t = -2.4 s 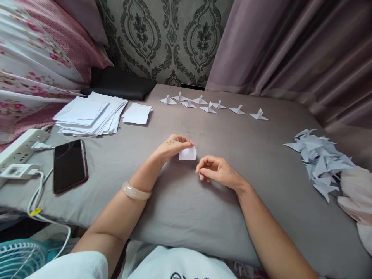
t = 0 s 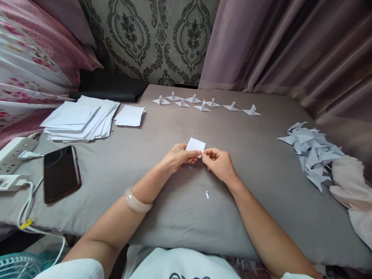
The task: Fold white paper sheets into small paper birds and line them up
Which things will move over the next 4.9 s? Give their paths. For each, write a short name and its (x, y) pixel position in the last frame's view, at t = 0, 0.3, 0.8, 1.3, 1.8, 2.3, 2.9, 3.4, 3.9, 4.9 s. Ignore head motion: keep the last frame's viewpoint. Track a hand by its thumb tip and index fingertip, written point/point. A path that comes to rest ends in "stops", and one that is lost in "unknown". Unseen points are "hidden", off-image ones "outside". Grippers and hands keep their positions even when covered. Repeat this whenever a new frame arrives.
folded white paper sheet: (196, 146) (196, 147) (197, 148) (199, 148) (184, 137) (187, 133) (199, 150) stops
left hand: (203, 153)/(199, 152) (203, 154)/(199, 153) (205, 156)/(200, 154) (202, 147)/(199, 153) (184, 134)/(184, 138) (185, 135)/(183, 135) (194, 152)/(192, 155) (191, 156)/(190, 159) (191, 153)/(191, 157) (193, 150)/(188, 154)
right hand: (203, 156)/(202, 156) (206, 156)/(204, 156) (205, 155)/(204, 157) (217, 151)/(209, 139) (193, 169)/(187, 164) (187, 172)/(175, 180) (205, 156)/(201, 154) (201, 159)/(200, 156) (204, 153)/(202, 155) (206, 151)/(205, 154)

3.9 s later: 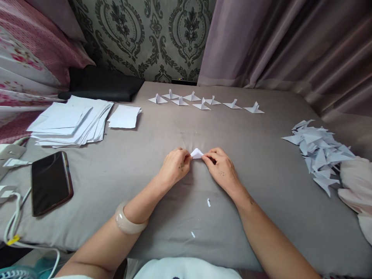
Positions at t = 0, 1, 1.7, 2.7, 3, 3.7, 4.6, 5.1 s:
folded white paper sheet: (197, 154) (198, 153) (198, 153) (195, 153) (195, 154) (199, 152) (197, 152) (192, 147)
left hand: (190, 157)/(190, 161) (192, 154)/(187, 157) (193, 153)/(187, 157) (188, 155)/(186, 155) (188, 155)/(188, 155) (194, 166)/(201, 158) (198, 156)/(197, 153) (192, 144)/(191, 140)
right hand: (204, 157)/(202, 158) (206, 155)/(205, 157) (204, 153)/(206, 156) (202, 165)/(191, 156) (205, 164)/(197, 156) (210, 166)/(202, 160) (202, 157)/(201, 156) (194, 150)/(197, 144)

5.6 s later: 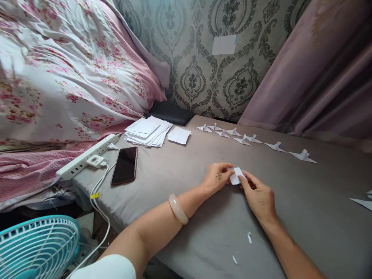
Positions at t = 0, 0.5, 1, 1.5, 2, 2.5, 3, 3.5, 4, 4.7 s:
folded white paper sheet: (236, 176) (237, 173) (237, 171) (236, 172) (239, 172) (236, 170) (237, 175) (234, 179) (253, 181) (252, 181)
left hand: (234, 172)/(234, 167) (238, 171)/(233, 167) (238, 170)/(233, 165) (235, 170)/(234, 163) (235, 169)/(235, 169) (236, 164)/(231, 163) (241, 167)/(234, 168) (248, 184)/(241, 187) (248, 177)/(245, 176) (247, 177)/(246, 178)
right hand: (240, 175)/(241, 171) (242, 178)/(243, 171) (246, 178)/(241, 170) (244, 179)/(240, 172) (247, 177)/(244, 170) (255, 176)/(239, 179) (240, 178)/(239, 180) (239, 176)/(242, 174) (259, 173)/(256, 172) (259, 173)/(256, 171)

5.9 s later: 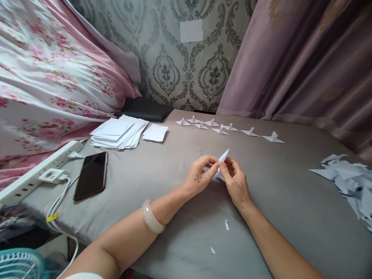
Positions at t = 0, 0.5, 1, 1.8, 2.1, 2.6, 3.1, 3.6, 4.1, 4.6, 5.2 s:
folded white paper sheet: (220, 165) (217, 165) (207, 163) (205, 164) (206, 164) (208, 163) stops
left hand: (220, 164)/(220, 165) (207, 158)/(203, 159) unknown
right hand: (221, 163)/(221, 159) (222, 164)/(222, 166) (219, 170)/(219, 162) (220, 181)/(211, 177) (219, 182)/(211, 180) (219, 182)/(212, 179) (217, 177)/(216, 180) (218, 177)/(216, 180) (217, 175)/(217, 181) (217, 175)/(220, 177) (220, 176)/(213, 173)

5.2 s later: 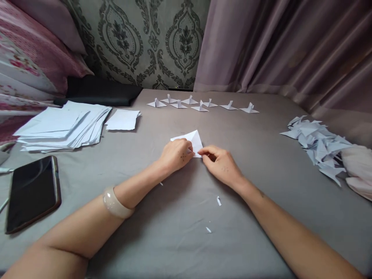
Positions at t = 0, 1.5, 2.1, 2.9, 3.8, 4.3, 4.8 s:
folded white paper sheet: (192, 143) (191, 145) (209, 144) (205, 144) (201, 144) (203, 142) (207, 145)
left hand: (192, 153)/(191, 153) (185, 153)/(183, 155) (192, 157)/(194, 155) (193, 154)/(192, 157) (191, 153)/(191, 153) (194, 155)/(205, 157) (192, 159)/(202, 162)
right hand: (207, 155)/(199, 154) (204, 162)/(201, 162) (212, 160)/(207, 163) (208, 152)/(209, 157) (208, 150)/(207, 154) (208, 150)/(208, 155) (220, 151)/(213, 152)

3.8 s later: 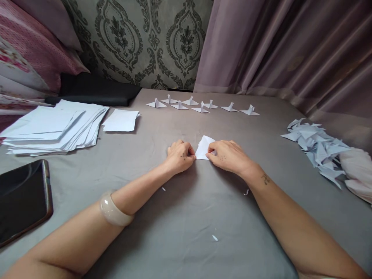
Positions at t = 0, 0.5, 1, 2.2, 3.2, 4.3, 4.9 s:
left hand: (194, 156)/(193, 156) (198, 158)/(209, 161) (195, 163)/(205, 165) (195, 166)/(209, 163) (194, 158)/(201, 159) (190, 161)/(204, 155) (196, 162)/(201, 162)
right hand: (211, 153)/(210, 157) (212, 153)/(211, 158) (224, 155)/(216, 156) (215, 168)/(208, 160) (213, 171)/(203, 161) (206, 170)/(199, 161) (222, 167)/(215, 166)

